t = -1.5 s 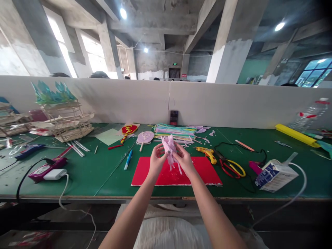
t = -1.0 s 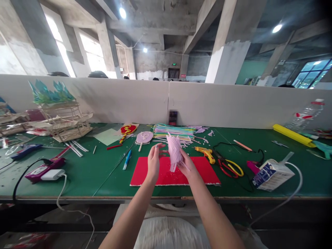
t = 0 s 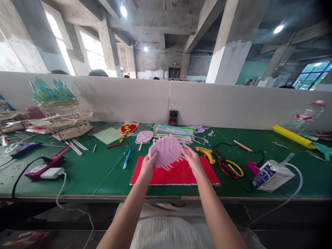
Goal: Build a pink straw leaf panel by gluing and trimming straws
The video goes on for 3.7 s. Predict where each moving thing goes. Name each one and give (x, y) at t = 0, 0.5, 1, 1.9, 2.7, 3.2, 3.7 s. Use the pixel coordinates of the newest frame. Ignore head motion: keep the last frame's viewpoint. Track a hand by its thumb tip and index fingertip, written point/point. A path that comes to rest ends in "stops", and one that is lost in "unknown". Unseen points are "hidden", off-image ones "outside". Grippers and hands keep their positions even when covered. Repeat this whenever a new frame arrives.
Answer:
pink straw leaf panel: (166, 151) (177, 150) (172, 149) (175, 152) (163, 155) (161, 153) (161, 151)
red and yellow scissors: (226, 165) (226, 165) (226, 165) (226, 165) (224, 164) (223, 164) (231, 146)
left hand: (159, 152)/(159, 152) (165, 153)/(165, 147) (166, 155)/(164, 151) (158, 152)/(162, 151) (160, 156)/(161, 152) (157, 155)/(158, 151) (161, 155)/(159, 151)
right hand: (183, 149)/(183, 145) (182, 149)/(181, 147) (177, 153)/(178, 146) (184, 149)/(185, 151) (227, 164)/(225, 161) (226, 168)/(228, 167) (223, 144)/(221, 150)

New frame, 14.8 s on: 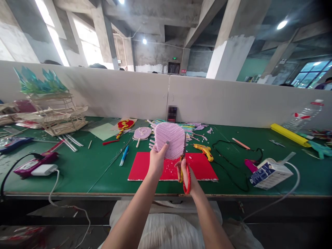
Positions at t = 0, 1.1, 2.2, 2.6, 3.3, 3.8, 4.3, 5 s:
right hand: (184, 159)/(176, 167) (184, 160)/(180, 172) (185, 159)/(180, 172) (184, 159)/(177, 169) (183, 160)/(175, 168) (184, 160)/(177, 169) (186, 159)/(178, 169) (185, 159)/(180, 172)

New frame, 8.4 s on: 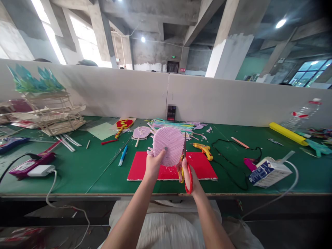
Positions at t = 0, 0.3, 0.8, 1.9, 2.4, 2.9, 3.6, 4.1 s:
right hand: (184, 159)/(178, 167) (184, 160)/(179, 169) (184, 160)/(180, 170) (187, 159)/(180, 169) (185, 159)/(179, 168) (184, 160)/(182, 171) (182, 161)/(185, 174) unknown

